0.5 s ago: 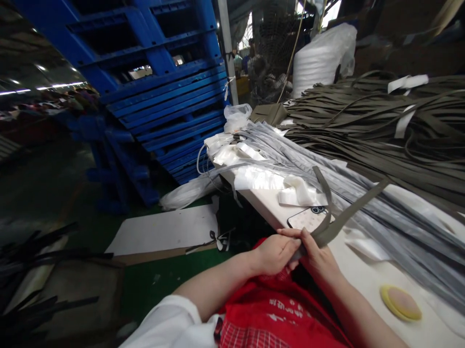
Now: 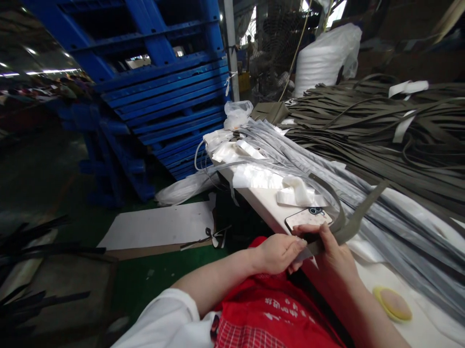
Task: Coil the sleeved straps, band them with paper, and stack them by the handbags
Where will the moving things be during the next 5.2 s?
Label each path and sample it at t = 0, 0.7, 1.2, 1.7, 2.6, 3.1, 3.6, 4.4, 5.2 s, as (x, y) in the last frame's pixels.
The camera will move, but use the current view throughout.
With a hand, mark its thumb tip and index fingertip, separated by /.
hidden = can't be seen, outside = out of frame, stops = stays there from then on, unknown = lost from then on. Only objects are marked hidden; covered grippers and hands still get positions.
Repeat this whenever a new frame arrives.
olive straps in clear sleeve: (314, 248) (334, 255) (372, 227) (369, 242) (361, 263) (362, 261) (412, 262) (379, 242) (364, 242)
left hand: (307, 241)/(298, 265) (332, 247)/(317, 271) (381, 214)/(389, 246) (416, 217)/(388, 245) (384, 245)/(371, 268) (375, 248)/(369, 272) outside outside outside
right hand: (322, 224)/(304, 226) (349, 234)/(317, 235) outside/(451, 202) (431, 203)/(394, 208) (424, 232)/(386, 238) (421, 233)/(377, 231) outside unknown

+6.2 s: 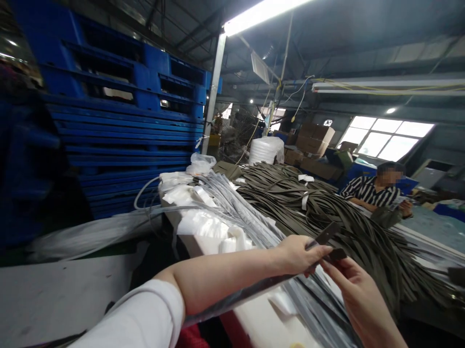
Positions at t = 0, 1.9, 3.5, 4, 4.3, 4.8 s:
olive straps in clear sleeve: (243, 295) (203, 236) (284, 288) (275, 266) (300, 228) hidden
left hand: (334, 250)/(317, 269) (253, 217)/(249, 216) outside (199, 215)/(203, 212) (227, 169)/(224, 158) (233, 245)/(232, 231)

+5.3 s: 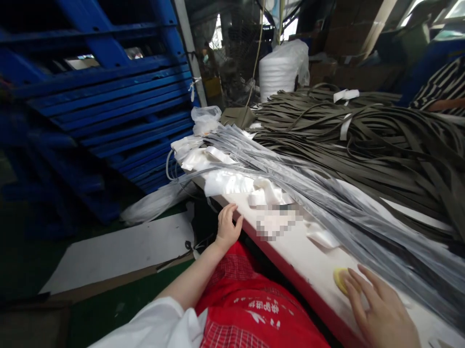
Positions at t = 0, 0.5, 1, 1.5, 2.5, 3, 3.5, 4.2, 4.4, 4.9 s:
long translucent plastic sleeve: hidden hidden (227, 185) (230, 199) (202, 224) (200, 306) (265, 254) (270, 259) (276, 257) (281, 265)
left hand: (240, 216)/(239, 208) (234, 233)/(234, 225) (222, 241)/(224, 236) (230, 227)/(225, 212) unknown
right hand: (347, 289)/(340, 273) (270, 217)/(269, 214) (258, 211)/(260, 215) (263, 213)/(267, 213) (302, 259)/(306, 267) (270, 260)/(252, 249) (291, 253)/(290, 235) (278, 261)/(272, 265) (280, 261)/(277, 264) (286, 255)/(284, 257)

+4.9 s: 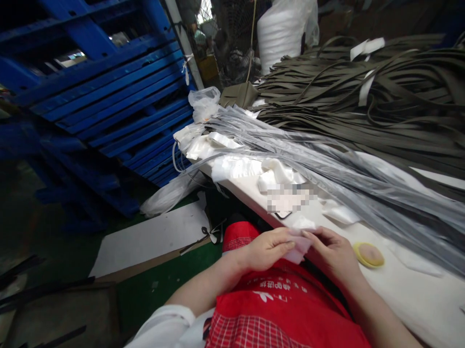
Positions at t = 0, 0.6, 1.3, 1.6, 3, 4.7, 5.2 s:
long translucent plastic sleeve: (298, 244) (305, 251) (297, 249) (294, 238) (285, 241) hidden hidden
olive straps with punched holes: hidden hidden hidden hidden hidden (350, 136) (332, 139)
left hand: (298, 246)/(307, 248) (305, 249)/(317, 252) (296, 258)/(303, 262) (291, 244)/(302, 244) (284, 231)/(293, 236) unknown
right hand: (302, 234)/(300, 236) (365, 257)/(362, 244) (300, 236)/(307, 246) (312, 231)/(304, 236) (298, 241)/(300, 244) (344, 140)/(349, 136) (334, 140)/(333, 137)

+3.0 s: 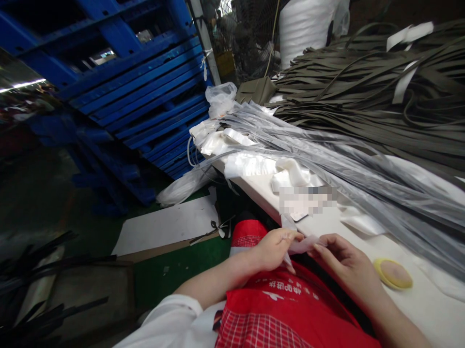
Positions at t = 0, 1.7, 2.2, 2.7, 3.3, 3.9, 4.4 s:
long translucent plastic sleeve: (298, 246) hidden hidden (284, 209) (275, 278) (287, 263) (288, 274)
olive straps with punched holes: hidden (378, 137) (357, 139) (316, 128) (368, 181) (296, 189) (317, 199)
right hand: (313, 247)/(314, 250) (370, 141)/(377, 136) (359, 141)/(357, 137) (316, 136)/(319, 139) (403, 153)/(398, 151) (271, 230)/(271, 244) (309, 213)/(307, 222)

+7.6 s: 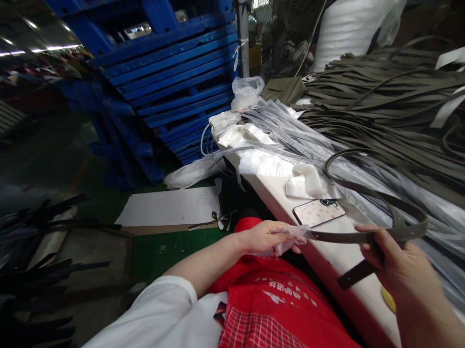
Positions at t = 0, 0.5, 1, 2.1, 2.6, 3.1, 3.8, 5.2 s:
long translucent plastic sleeve: (292, 238) (276, 244) (285, 245) (289, 241) (281, 250) (292, 270) (296, 273) (272, 253)
olive straps with punched holes: (389, 201) (377, 188) (432, 202) (372, 206) (372, 197) (379, 194) (374, 189) (343, 189)
left hand: (296, 236)/(306, 240) (302, 251)/(305, 254) (320, 234)/(317, 243) (319, 239)/(316, 249) (310, 248)/(308, 257) (326, 273)/(320, 281) (328, 261)/(330, 288) (315, 239)/(305, 247)
right hand: (369, 227)/(356, 229) (357, 226)/(353, 222) unknown

